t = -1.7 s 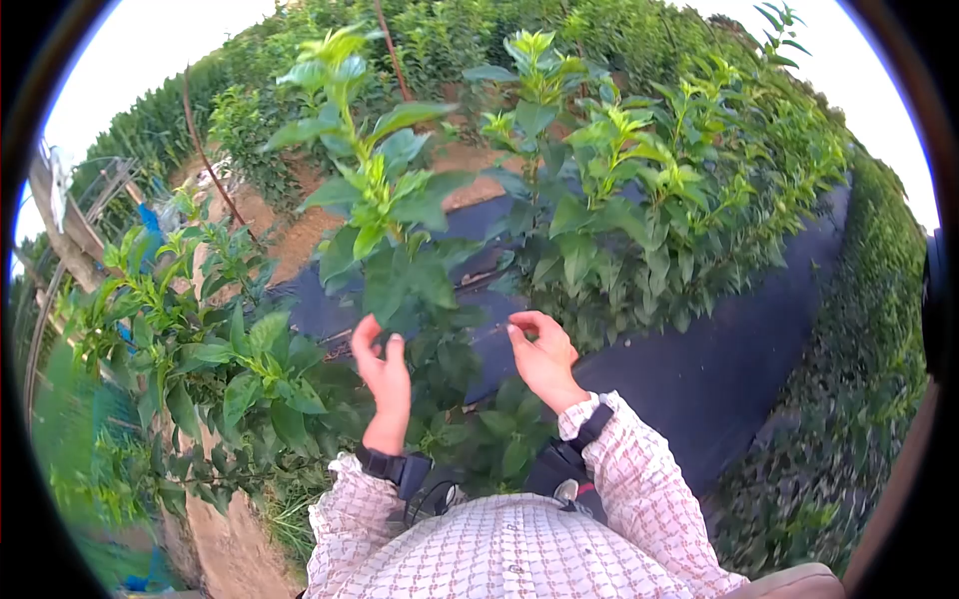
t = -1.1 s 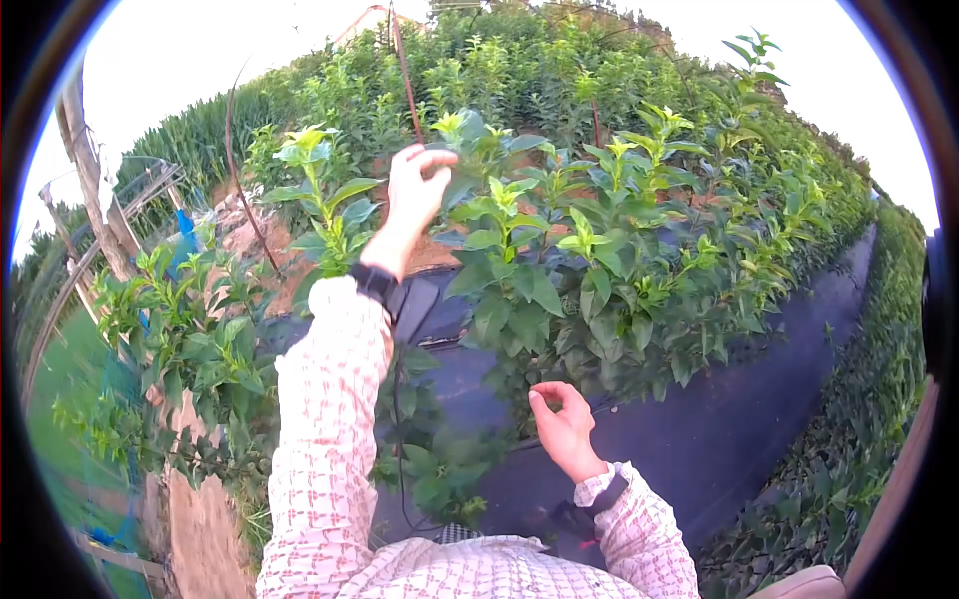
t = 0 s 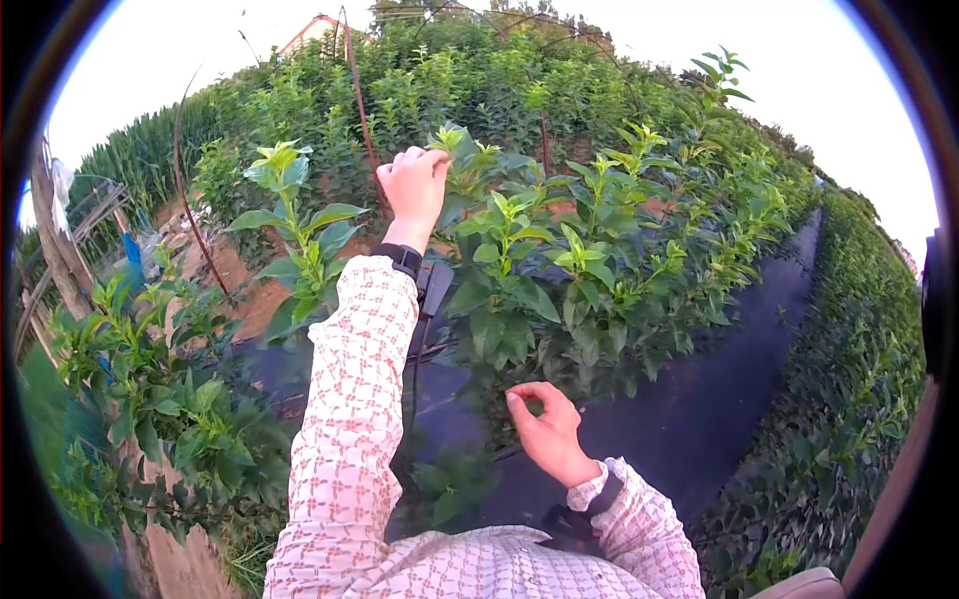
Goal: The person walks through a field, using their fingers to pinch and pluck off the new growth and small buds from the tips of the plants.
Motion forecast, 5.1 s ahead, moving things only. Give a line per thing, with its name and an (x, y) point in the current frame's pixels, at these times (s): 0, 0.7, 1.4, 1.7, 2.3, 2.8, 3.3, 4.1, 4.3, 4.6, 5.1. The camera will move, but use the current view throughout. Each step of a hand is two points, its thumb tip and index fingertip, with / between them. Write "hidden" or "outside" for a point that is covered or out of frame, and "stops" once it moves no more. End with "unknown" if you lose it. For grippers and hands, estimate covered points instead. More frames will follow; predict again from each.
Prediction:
tall shoot with broad green leaves: (460, 162) (470, 314) (486, 321) (468, 325) (487, 314) (492, 313) (491, 315) (504, 317) (500, 318) (524, 310) (632, 332)
left hand: (444, 164)/(442, 155) (463, 396)/(463, 380) (486, 349)/(480, 342) (469, 344)/(465, 330) (477, 302)/(466, 287) (487, 301)/(479, 287) (476, 319)/(471, 310) (479, 330)/(482, 317) (478, 327)/(479, 313) (475, 300)/(468, 295) (433, 348)/(428, 333)
right hand: (513, 399)/(515, 395) (457, 357)/(458, 358) (486, 379)/(491, 389) (476, 385)/(482, 396) (484, 370)/(488, 382) (488, 373)/(490, 385) (490, 373)/(492, 382) (514, 374)/(508, 367) (511, 378)/(506, 371) (537, 370)/(534, 362) (641, 372)/(640, 366)

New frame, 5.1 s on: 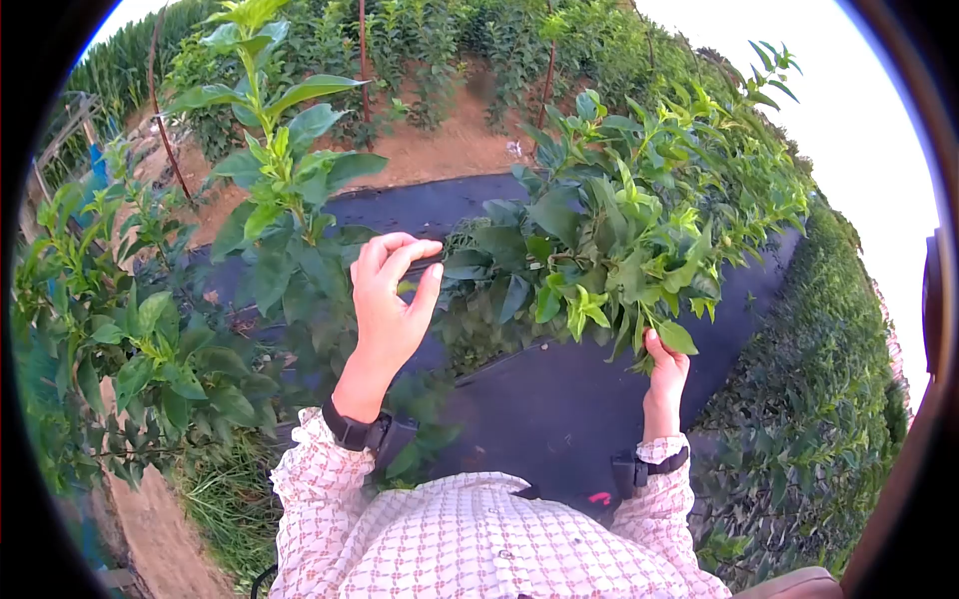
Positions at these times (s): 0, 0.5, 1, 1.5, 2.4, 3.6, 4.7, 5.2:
tall shoot with broad green leaves: (637, 285) (631, 334) (628, 346) (625, 347) (632, 307) (518, 283) (514, 286) (510, 284)
slender light green leafy shoot: hidden hidden hidden hidden (487, 224) (439, 286) stops
left hand: (436, 271)/(434, 252) (489, 285)/(482, 282) (547, 323)/(550, 316) (562, 124)/(561, 111) (445, 248)/(441, 242) (452, 342)/(452, 335) (446, 332)/(442, 325) (459, 342)/(455, 335)
right hand: (649, 332)/(649, 326) (635, 378)/(634, 370) (626, 392)/(624, 386) (622, 397)/(619, 394) (653, 344)/(656, 333) (454, 311)/(464, 308) (477, 318)/(479, 307) (473, 306)/(474, 299)

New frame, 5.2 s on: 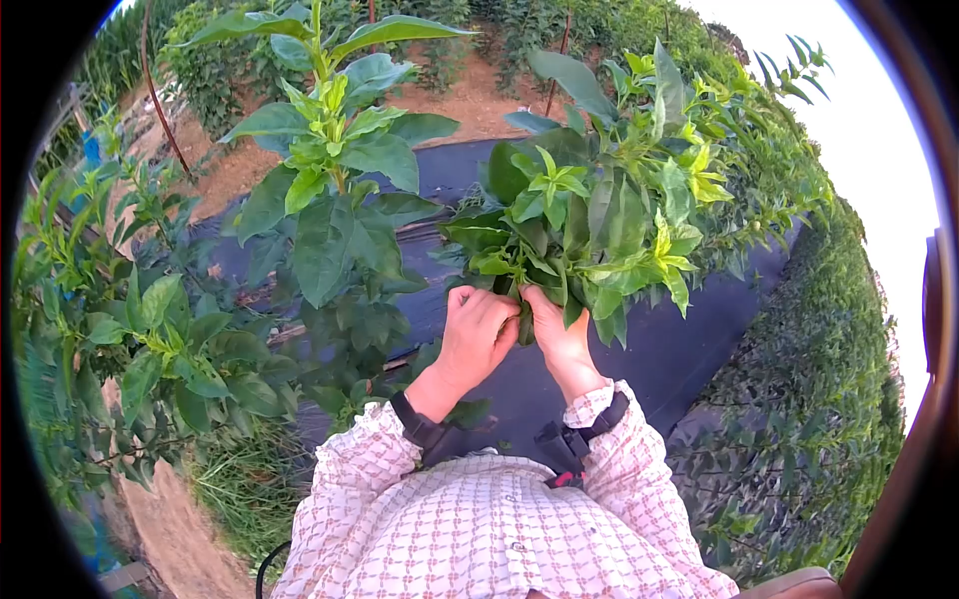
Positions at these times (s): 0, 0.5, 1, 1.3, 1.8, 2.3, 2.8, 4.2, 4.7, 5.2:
tall shoot with broad green leaves: (557, 258) (579, 49) (579, 49) (579, 49) (579, 49) (579, 49) hidden hidden hidden hidden
slender light green leafy shoot: (502, 262) (496, 206) (641, 107) (641, 107) (641, 107) hidden hidden hidden hidden hidden
left hand: (514, 320)/(513, 314) (449, 245)/(448, 241) (575, 266)/(582, 248) (647, 300)/(657, 293) (684, 260)/(693, 252) (662, 295)/(665, 288) (732, 317)/(736, 312) (737, 438)/(739, 441) (727, 411)/(730, 412) (723, 351)/(725, 352)
right hand: (530, 282)/(528, 274) (584, 326)/(573, 331) (644, 339)/(631, 343) (664, 345)/(656, 349) (676, 351)/(670, 353) (686, 368)/(679, 367) (720, 394)/(715, 393) outside (659, 557)/(653, 552) (711, 519)/(704, 521)

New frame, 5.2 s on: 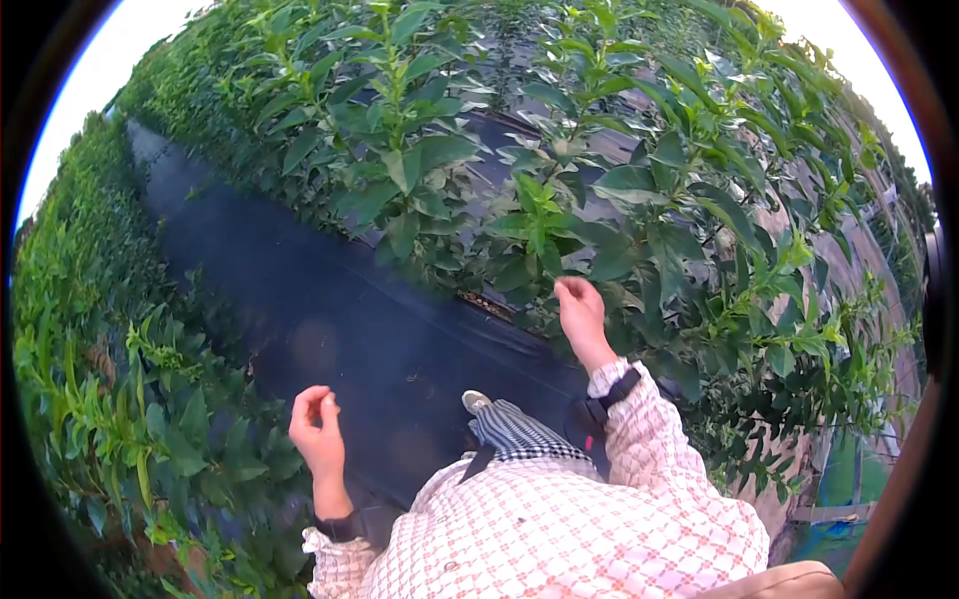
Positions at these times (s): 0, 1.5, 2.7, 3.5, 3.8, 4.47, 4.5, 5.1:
short bright green leafy shoot: (535, 219) (540, 231) (503, 265) hidden hidden hidden hidden hidden
left hand: (327, 396)/(326, 391) (528, 224)/(538, 210) (497, 280)/(486, 263) (375, 311)/(357, 279) (264, 430)/(240, 410) (243, 492)/(231, 479) (230, 488)/(217, 475) (289, 390)/(282, 384)
right hand: (559, 281)/(558, 282) (503, 260)/(503, 267) (508, 283)/(511, 283) (418, 256)/(415, 236) (311, 315)/(302, 311) (297, 316)/(288, 312) (298, 314)/(288, 310) (324, 289)/(319, 287)

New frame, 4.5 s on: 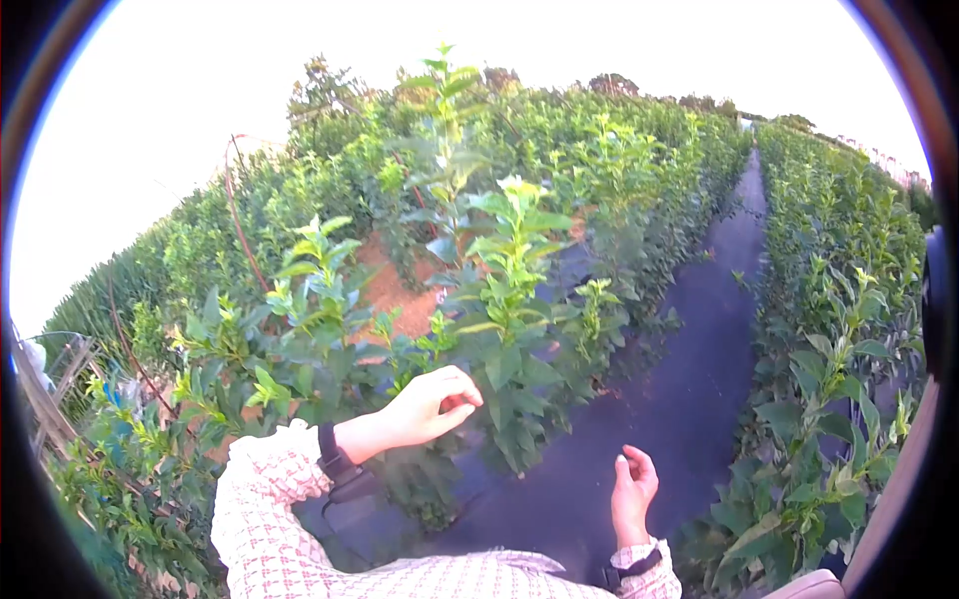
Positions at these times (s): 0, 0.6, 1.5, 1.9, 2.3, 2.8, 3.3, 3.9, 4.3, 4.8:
short shoot with pale young leaves: (595, 298) (595, 298) (595, 298) (595, 298) (595, 298) (581, 336) (567, 351) (564, 354) (566, 352) (575, 336)
left hand: (468, 411)/(478, 403) (557, 453)/(562, 447) (631, 363)/(633, 360) (606, 346)/(604, 337) (610, 285)/(596, 260) (579, 329)/(575, 324) (561, 353)/(552, 345) (564, 349)/(554, 343) (565, 347)/(556, 341) (584, 320)/(575, 312)
right hand: (620, 460)/(624, 450) (648, 477)/(651, 471) (648, 377)/(648, 375) (640, 343)/(639, 343) (655, 313)/(653, 315) (626, 313)/(623, 316) (587, 324)/(582, 325) (578, 332)/(574, 336) (579, 329)/(575, 332) (584, 326)/(581, 327)

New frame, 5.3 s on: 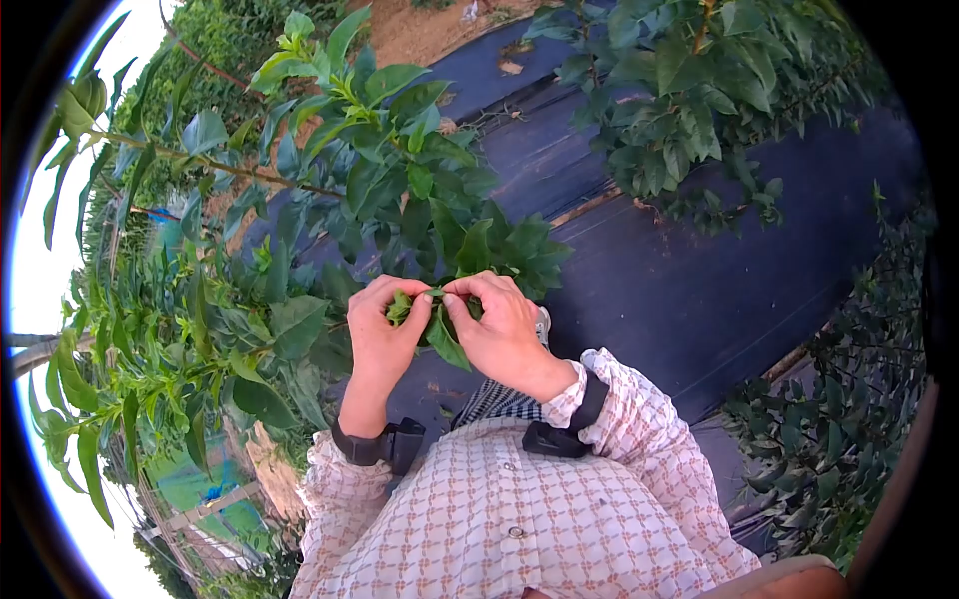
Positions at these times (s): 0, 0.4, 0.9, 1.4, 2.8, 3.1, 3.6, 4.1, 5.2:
short shoot with pale young leaves: (433, 307) (437, 304) (443, 305) (446, 301) (497, 295) (509, 278) (504, 242) stops
left hand: (425, 298)/(422, 292) (417, 297)/(414, 296) (423, 298)/(420, 296) (424, 294)/(421, 292) (484, 297)/(480, 290) (492, 283)/(486, 274) (513, 258)/(475, 197) (769, 257)/(771, 237) (800, 15)/outside
right hand: (451, 301)/(453, 293) (535, 223)/(538, 217) (481, 315)/(488, 301) (498, 293)/(500, 296) (505, 291)/(512, 284) (565, 228)/(571, 236) (656, 285)/(659, 271) (752, 325)/(747, 309) unknown

